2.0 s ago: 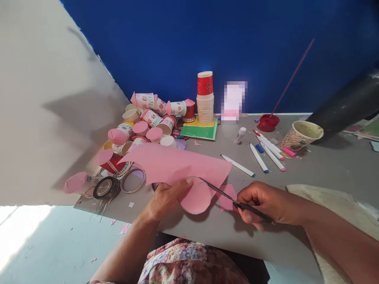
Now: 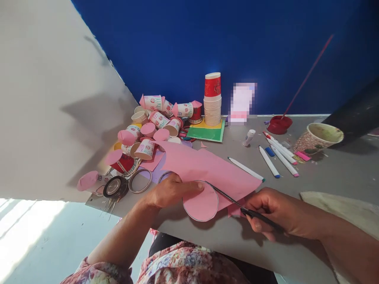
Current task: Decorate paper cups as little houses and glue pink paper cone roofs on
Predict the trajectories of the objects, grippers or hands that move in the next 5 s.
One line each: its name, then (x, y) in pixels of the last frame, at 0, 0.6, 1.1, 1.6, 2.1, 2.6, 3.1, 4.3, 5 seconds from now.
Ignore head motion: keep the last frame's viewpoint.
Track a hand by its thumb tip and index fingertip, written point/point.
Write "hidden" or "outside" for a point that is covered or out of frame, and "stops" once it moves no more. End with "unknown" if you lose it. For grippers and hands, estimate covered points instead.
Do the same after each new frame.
black-handled scissors: (242, 209) (239, 201) (239, 199) (241, 201) (241, 205) (256, 195) (246, 194) (247, 196) (248, 197)
large pink paper sheet: (207, 170) (214, 164) (214, 161) (216, 162) (216, 166) (244, 154) (214, 145) (224, 156) (224, 156)
pink paper circle: (201, 201) (200, 186) (200, 182) (198, 183) (199, 188) (214, 183) (201, 165) (206, 177) (205, 178)
left hand: (204, 184)/(202, 194) (202, 175)/(201, 184) (201, 171)/(202, 180) (201, 170)/(200, 179) (199, 172)/(200, 174) (223, 158)/(221, 154) (210, 148)/(206, 148) (221, 169)/(217, 161) (220, 167)/(214, 164)
right hand: (245, 225)/(257, 231) (238, 216)/(244, 221) (237, 213)/(242, 220) (237, 215)/(248, 222) (237, 220)/(251, 228) (244, 212)/(254, 214) (249, 209)/(254, 221) (249, 206)/(253, 220) (246, 207)/(255, 220)

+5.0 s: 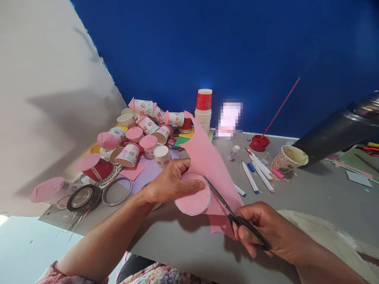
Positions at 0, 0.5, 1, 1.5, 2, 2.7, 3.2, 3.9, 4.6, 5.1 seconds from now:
black-handled scissors: (233, 215) (233, 216) (233, 218) (233, 220) (233, 223) (232, 225) (230, 224) (230, 213) (232, 214) (232, 217)
large pink paper sheet: (213, 172) (213, 173) (216, 178) (217, 180) (220, 183) (221, 191) (223, 195) (228, 193) (229, 194) (230, 198)
pink paper circle: (192, 194) (193, 194) (192, 199) (190, 200) (188, 204) (187, 209) (186, 208) (193, 191) (193, 190) (192, 194)
left hand: (209, 184)/(203, 180) (210, 187)/(201, 182) (206, 191)/(202, 188) (206, 194)/(208, 189) (204, 201)/(210, 194) (203, 209)/(195, 201) (204, 208)/(197, 201) (208, 181)/(197, 187) (209, 184)/(200, 186) (208, 187)/(195, 192)
right hand: (232, 228)/(239, 240) (232, 228)/(241, 241) (235, 231)/(244, 246) (235, 234)/(245, 247) (233, 236)/(247, 249) (229, 239)/(243, 251) (229, 238)/(245, 250) (231, 224)/(238, 237) (234, 226)/(241, 240) (232, 228)/(241, 244)

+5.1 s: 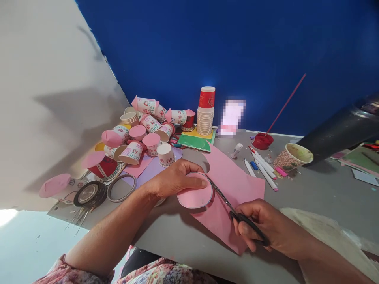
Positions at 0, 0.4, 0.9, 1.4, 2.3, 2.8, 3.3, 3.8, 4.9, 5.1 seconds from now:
black-handled scissors: (235, 213) (235, 213) (234, 216) (233, 219) (233, 220) (233, 219) (257, 185) (254, 186) (266, 171) (253, 180)
large pink paper sheet: (233, 195) (233, 196) (235, 204) stops
pink paper circle: (195, 190) (194, 190) (194, 193) (192, 198) (192, 200) (190, 203) (196, 195) (211, 186) (228, 179) (223, 174)
left hand: (211, 183)/(197, 188) (209, 184)/(197, 189) (209, 190)/(196, 192) (208, 196)/(190, 194) (207, 199)/(188, 195) (205, 201)/(191, 201) (211, 190)/(190, 188) (222, 177)/(212, 182) (230, 181)/(224, 183) (225, 178)/(225, 176)
right hand: (235, 224)/(244, 240) (235, 225)/(246, 240) (232, 231)/(246, 242) (230, 231)/(247, 245) (233, 232)/(246, 247) (228, 235)/(245, 245) (254, 197)/(250, 210) (233, 198)/(232, 192) (240, 179)/(242, 179) (236, 183)/(241, 187)

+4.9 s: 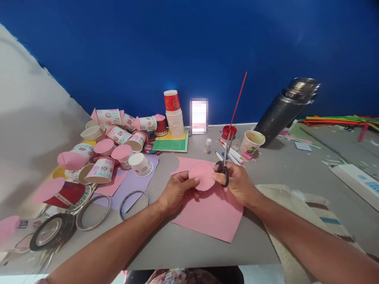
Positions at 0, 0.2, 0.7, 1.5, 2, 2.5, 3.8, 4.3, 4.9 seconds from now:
black-handled scissors: (224, 163) (218, 172) (191, 171) (203, 174) stops
large pink paper sheet: (209, 201) (209, 201) (209, 201) (209, 201) (208, 208) (209, 211) (187, 192) stops
pink paper circle: (202, 176) (196, 173) (203, 182) (198, 181) (202, 193) (204, 198) (191, 171) (202, 185) (206, 182)
left hand: (201, 178)/(199, 180) (197, 176)/(199, 174) (202, 185)/(204, 183) (199, 184)/(203, 185) (201, 195)/(204, 195) (203, 198)/(206, 198) (192, 174)/(189, 177) (201, 187)/(199, 190) (205, 183)/(204, 187)
right hand: (211, 174)/(215, 172) (210, 177)/(216, 180) (211, 189)/(211, 183) (219, 172)/(214, 171) (217, 176)/(210, 178) (208, 186)/(209, 187) (214, 176)/(215, 178) (212, 185)/(207, 185) (208, 184)/(208, 176)

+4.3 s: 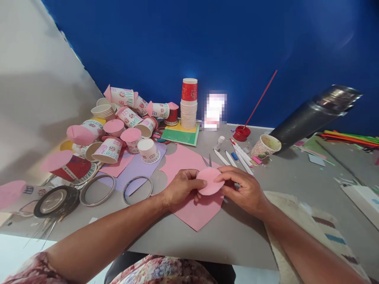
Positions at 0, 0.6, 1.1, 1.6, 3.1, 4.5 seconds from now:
right hand: (220, 183)/(215, 181) (216, 181)/(216, 173) (216, 180)/(218, 188) (215, 180)/(218, 189) (215, 179)/(222, 191) (215, 177)/(218, 189)

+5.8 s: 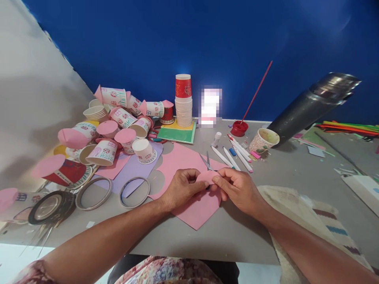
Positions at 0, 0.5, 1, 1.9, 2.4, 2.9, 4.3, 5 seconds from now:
black-handled scissors: (210, 168) (210, 168) (210, 168) (210, 168) (210, 168) (210, 168) (212, 172) (219, 164)
pink paper circle: (208, 177) (207, 179) (208, 179) (211, 184) (211, 184) (206, 176) (194, 161) (187, 154)
left hand: (212, 182)/(201, 190) (210, 185)/(203, 191) (207, 185)/(201, 190) (206, 191)/(201, 193) (207, 192)/(200, 193) (209, 181)/(203, 188) (195, 163)/(188, 171) (182, 155)/(183, 151)
right hand: (212, 177)/(215, 189) (212, 178)/(215, 190) (212, 184)/(213, 183) (217, 191)/(211, 182) (217, 191)/(210, 183) (216, 177)/(218, 175) (213, 179)/(220, 182) (217, 169)/(215, 181)

